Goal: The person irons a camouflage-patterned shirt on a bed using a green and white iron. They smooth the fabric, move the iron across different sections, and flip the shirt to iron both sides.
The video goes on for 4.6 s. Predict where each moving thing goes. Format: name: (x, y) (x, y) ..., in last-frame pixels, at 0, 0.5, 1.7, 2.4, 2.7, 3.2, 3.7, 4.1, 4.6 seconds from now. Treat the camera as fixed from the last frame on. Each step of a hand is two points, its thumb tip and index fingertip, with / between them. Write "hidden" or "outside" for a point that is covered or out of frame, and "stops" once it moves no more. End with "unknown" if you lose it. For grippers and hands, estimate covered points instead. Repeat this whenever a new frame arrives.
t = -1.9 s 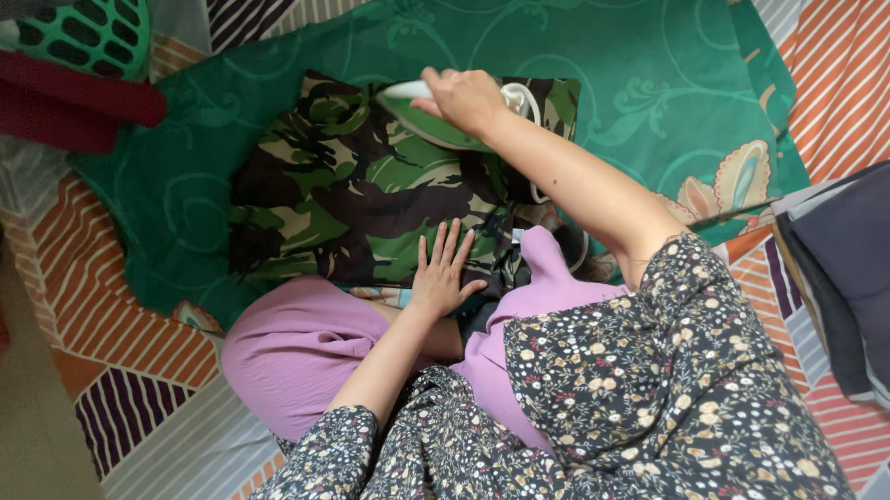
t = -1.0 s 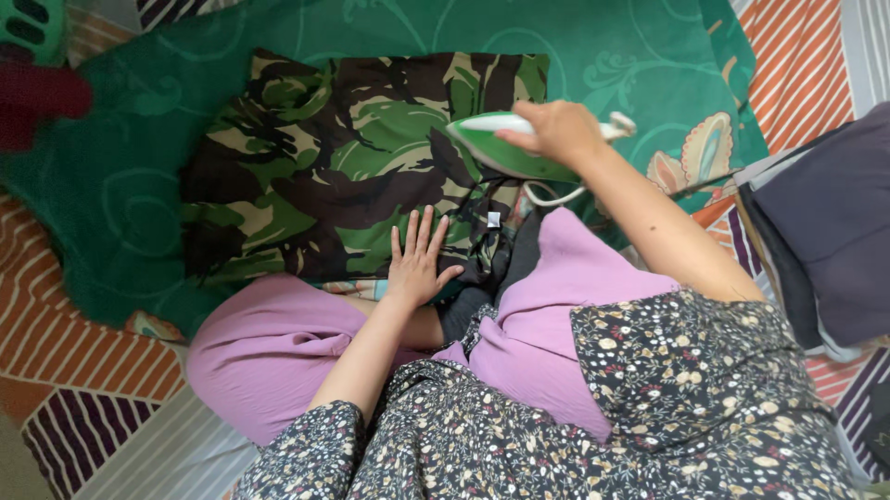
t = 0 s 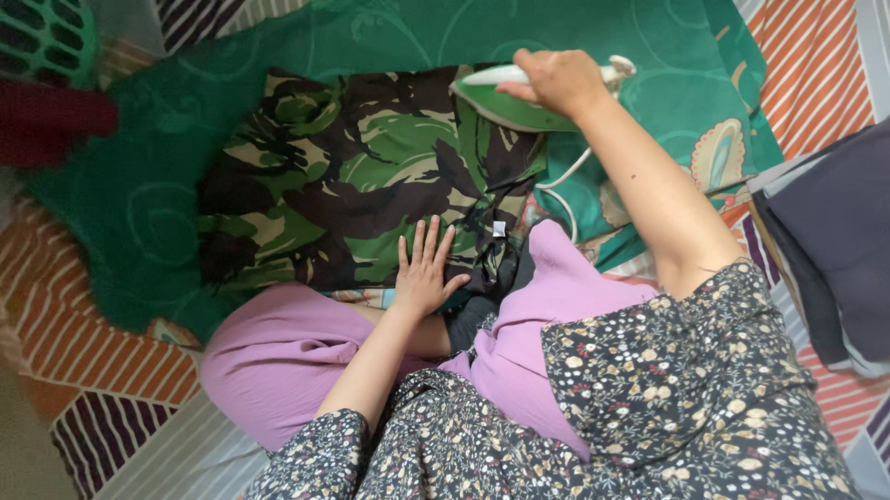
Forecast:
green and white iron: (521, 96) (452, 91) (520, 125) (648, 138) (711, 63) (707, 71) (664, 76) stops
camouflage shirt: (369, 178) (369, 178) (369, 178) (369, 178) (369, 178) (369, 178) (369, 178) (365, 191) (360, 199)
left hand: (468, 278)/(450, 226) (466, 278)/(448, 226) (467, 277)/(449, 226) (467, 275)/(451, 225) (466, 273)/(450, 223) (468, 274)/(452, 222) (421, 258)/(414, 228) (259, 226)/(257, 211) (250, 229)/(206, 210)
right hand: (499, 87)/(531, 69) (419, 75)/(448, 57) (497, 118)/(532, 103) (651, 104)/(684, 113) (725, 68)/(742, 70) (690, 106)/(729, 100) (531, 112)/(537, 81) (447, 117)/(445, 69) (435, 276)/(420, 278)

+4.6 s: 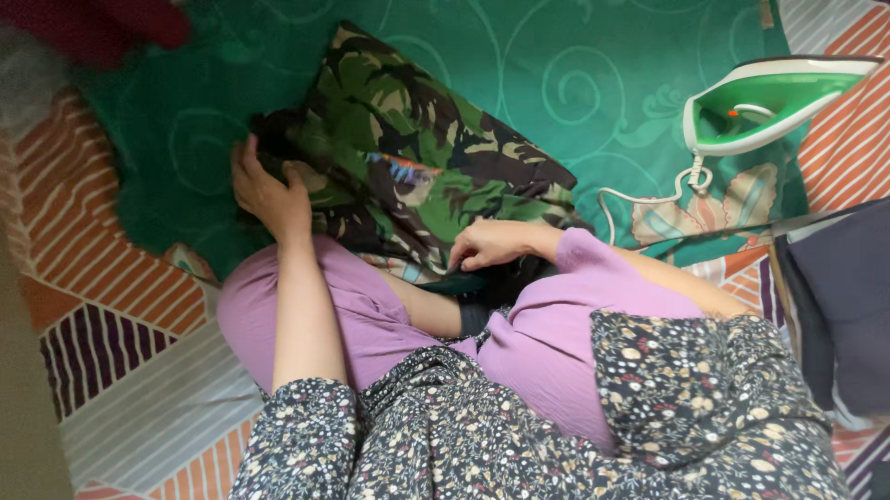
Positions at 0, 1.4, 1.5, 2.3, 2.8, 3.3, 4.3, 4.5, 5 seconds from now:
camouflage shirt: (410, 164) (435, 2) (450, 48) (459, 60) (445, 90) outside (433, 96) (427, 104) (435, 106)
left hand: (289, 170)/(251, 139) (239, 55)/(235, 1) (285, 131)/(299, 102) (293, 144)/(298, 140) (309, 115)/(330, 114) (104, 48)/(110, 15) (252, 179)/(275, 171) (258, 179)/(286, 168) (387, 201)/(388, 201)

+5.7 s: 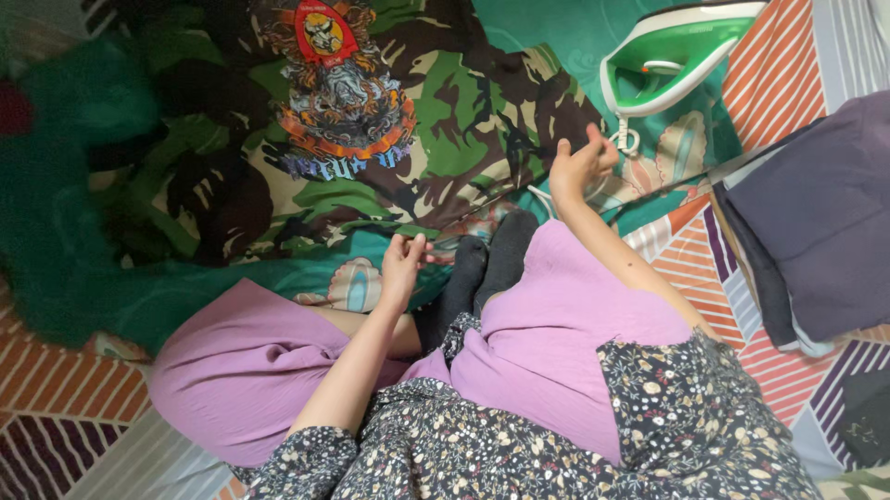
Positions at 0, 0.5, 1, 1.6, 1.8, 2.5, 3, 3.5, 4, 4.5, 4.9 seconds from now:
green and white iron: (672, 58) (672, 58) (672, 58) (549, 39) (445, 152) (553, 91) (518, 149) (421, 204) (398, 206) (317, 228) (239, 274)
left hand: (422, 237)/(423, 239) (433, 250)/(426, 249) (437, 253)/(429, 242) (435, 258)/(429, 249) (433, 256)/(426, 246) (448, 269)/(424, 239) (443, 269)/(425, 234) (337, 254)/(324, 233) (312, 266)/(315, 257) (153, 242)/(134, 231) (150, 248)/(119, 244)
right hand: (561, 142)/(586, 124) (509, 97)/(498, 49) (573, 123)/(610, 109) (556, 50)/(581, 27) (439, 148)/(459, 124) (539, 70)/(573, 60) (511, 136)/(542, 119) (426, 193)/(450, 168) (411, 187)/(436, 161) (358, 201)/(369, 166) (288, 237)/(296, 204)

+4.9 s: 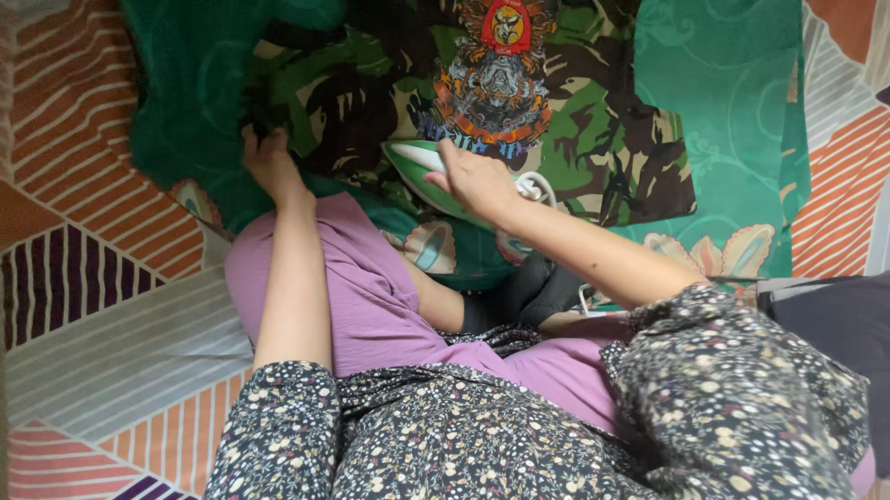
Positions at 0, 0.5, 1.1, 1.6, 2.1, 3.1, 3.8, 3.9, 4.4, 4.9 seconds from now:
green and white iron: (448, 181) (375, 120) (333, 93) (336, 84) (318, 74) (266, 122) (421, 179) (443, 186) (502, 182) (457, 207)
left hand: (281, 136)/(255, 121) (278, 146)/(249, 136) (236, 149)/(219, 142) (221, 120)/(195, 118) (213, 132)/(192, 126) (188, 167)/(158, 159) (243, 136)/(229, 125) (247, 134)/(235, 123) (254, 134)/(252, 126) (218, 155)/(223, 144)
right hand: (427, 179)/(446, 155) (357, 102)/(379, 75) (317, 93)/(319, 56) (312, 72)/(324, 43) (290, 66)/(298, 30) (238, 126)/(233, 91) (404, 192)/(405, 165) (432, 205)/(431, 178) (489, 188)/(506, 164) (440, 228)/(450, 202)

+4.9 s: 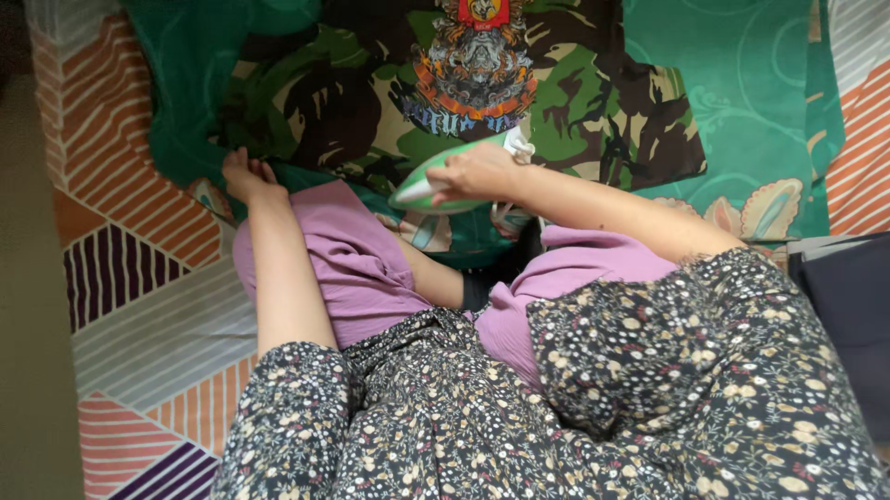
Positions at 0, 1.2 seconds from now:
green and white iron: (452, 179) (695, 133)
left hand: (227, 159)/(231, 149) (314, 132)/(301, 108)
right hand: (438, 203)/(446, 177) (676, 120)/(716, 121)

